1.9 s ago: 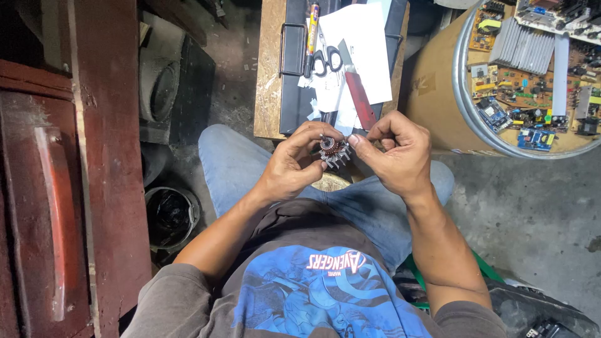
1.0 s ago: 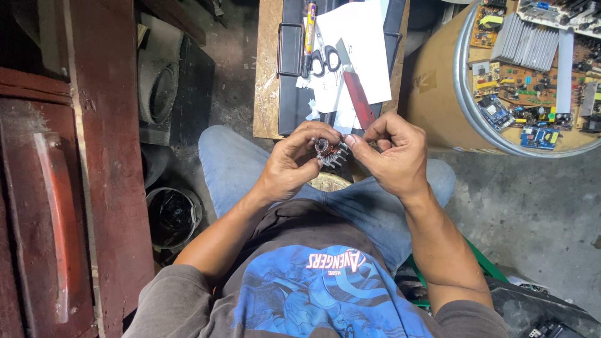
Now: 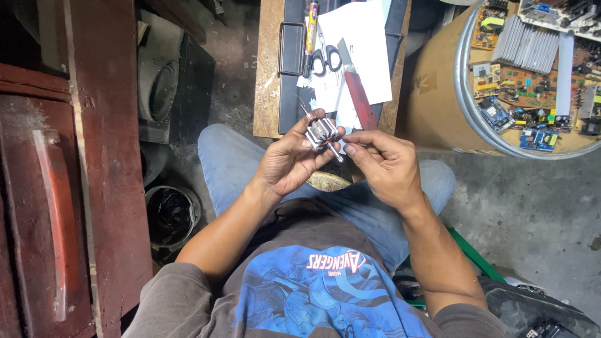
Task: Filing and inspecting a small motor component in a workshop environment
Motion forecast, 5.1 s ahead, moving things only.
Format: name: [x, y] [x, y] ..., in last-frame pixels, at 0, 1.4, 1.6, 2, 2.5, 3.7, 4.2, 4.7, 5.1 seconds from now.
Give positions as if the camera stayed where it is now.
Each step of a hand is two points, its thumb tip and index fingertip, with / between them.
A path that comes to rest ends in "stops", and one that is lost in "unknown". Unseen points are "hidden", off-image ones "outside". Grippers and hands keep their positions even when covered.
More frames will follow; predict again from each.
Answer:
small motor armature with copper windings: [321, 133] [325, 146] [325, 147] [328, 148] [328, 151] [330, 154] [329, 154] [328, 154] [324, 145]
left hand: [311, 147]/[325, 112] [323, 141]/[323, 136] [324, 143]/[325, 136] [326, 146]/[325, 139] [330, 163]/[331, 135] [321, 168]/[337, 136] [322, 167]/[339, 138] [322, 168]/[336, 142] [315, 158]/[324, 123]
right hand: [346, 146]/[344, 142] [345, 147]/[346, 146] [342, 141]/[346, 140] [345, 132]/[352, 132] [342, 133]/[351, 138] [352, 135]/[369, 144] [354, 134]/[370, 143] [353, 135]/[368, 144] [351, 141]/[366, 152]

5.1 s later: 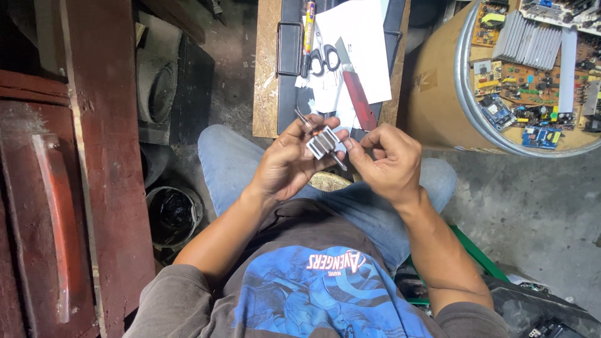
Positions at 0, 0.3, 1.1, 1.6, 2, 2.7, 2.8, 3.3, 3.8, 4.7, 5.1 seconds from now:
small motor armature with copper windings: [322, 143] [318, 133] [321, 132] [324, 135] [325, 137] [330, 149] [329, 150] [329, 151] [328, 153] stops
left hand: [313, 156]/[321, 121] [307, 147]/[318, 112] [309, 137]/[319, 116] [320, 135]/[321, 128] [322, 136]/[321, 130] [330, 155]/[329, 134] [330, 160]/[329, 135] [321, 167]/[331, 131] [321, 168]/[333, 139] [317, 167]/[330, 140] [318, 168]/[332, 144]
right hand: [349, 138]/[364, 149] [345, 145]/[360, 154] [344, 157]/[351, 159] [342, 160]/[348, 155] [342, 151]/[349, 149] [347, 138]/[356, 143] [345, 138]/[357, 142] [352, 139]/[371, 147] [352, 137]/[370, 151] stops

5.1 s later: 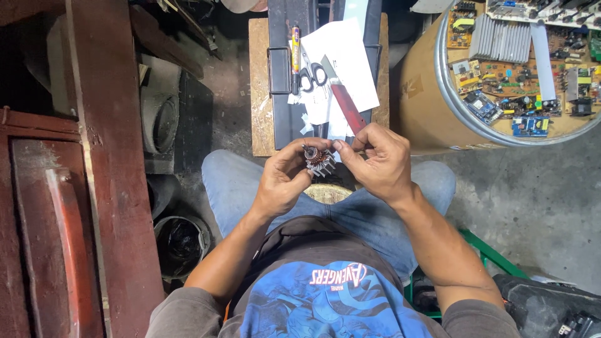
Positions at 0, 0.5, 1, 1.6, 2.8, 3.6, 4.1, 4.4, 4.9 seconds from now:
small motor armature with copper windings: [318, 160] [318, 161] [317, 160] [318, 162] [310, 155] [312, 145] [317, 153] stops
left hand: [313, 174]/[323, 149] [312, 174]/[322, 149] [312, 173]/[321, 149] [313, 173]/[323, 149] [303, 168]/[309, 135] [301, 160]/[313, 129] [309, 151]/[314, 143] [316, 152]/[316, 146] [315, 152]/[317, 147]
right hand: [338, 141]/[356, 153] [338, 140]/[355, 153] [338, 141]/[355, 153] [338, 140]/[356, 153] [339, 148]/[337, 147] [337, 161]/[328, 156] [327, 159]/[328, 158] [330, 144]/[332, 143] [334, 137]/[336, 136]

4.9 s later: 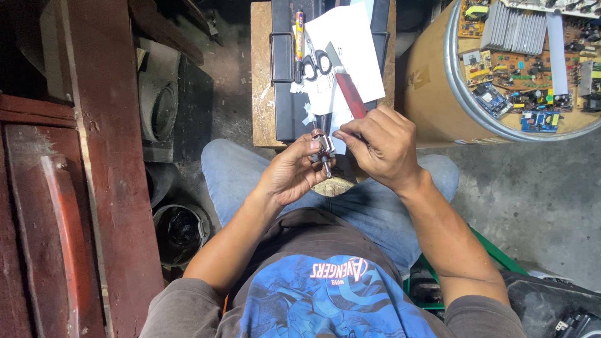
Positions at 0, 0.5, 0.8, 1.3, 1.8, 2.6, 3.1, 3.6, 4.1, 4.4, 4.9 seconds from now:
left hand: [318, 145]/[320, 139] [318, 145]/[321, 139] [318, 147]/[321, 140] [322, 153]/[323, 140] [320, 163]/[323, 132] [315, 165]/[326, 136] stops
right hand: [339, 129]/[341, 128] [340, 129]/[342, 128] [340, 128]/[342, 127] [335, 128]/[340, 130] [336, 133]/[345, 137] [341, 135]/[352, 140] stops

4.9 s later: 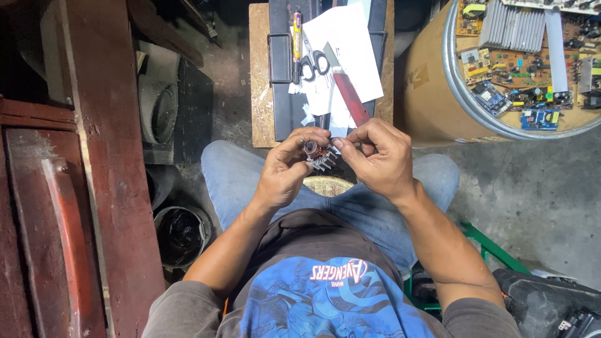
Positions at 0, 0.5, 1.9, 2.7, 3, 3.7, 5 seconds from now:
small motor armature with copper windings: [319, 155] [321, 156] [315, 139] [319, 150] [321, 150] [316, 158] [313, 155]
left hand: [313, 170]/[325, 143] [309, 168]/[317, 139] [302, 146]/[315, 121] [317, 145]/[317, 142] [318, 147]/[320, 141] [313, 165]/[322, 140] [306, 157]/[321, 139]
right hand: [338, 138]/[349, 143] [339, 139]/[347, 144] [337, 153]/[332, 150] [333, 138]/[335, 138] [333, 135]/[335, 134] [333, 141]/[336, 141] [328, 141]/[333, 143]

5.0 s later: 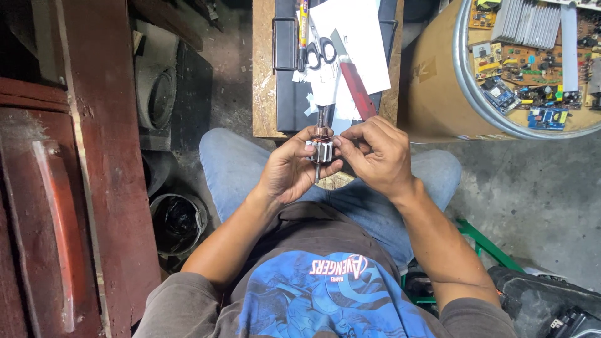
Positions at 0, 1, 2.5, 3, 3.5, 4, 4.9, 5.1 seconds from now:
left hand: [313, 151]/[329, 133] [312, 151]/[332, 131] [311, 149]/[329, 128] [308, 142]/[329, 129] stops
right hand: [337, 135]/[343, 138] [341, 134]/[347, 138] [342, 134]/[358, 142] stops

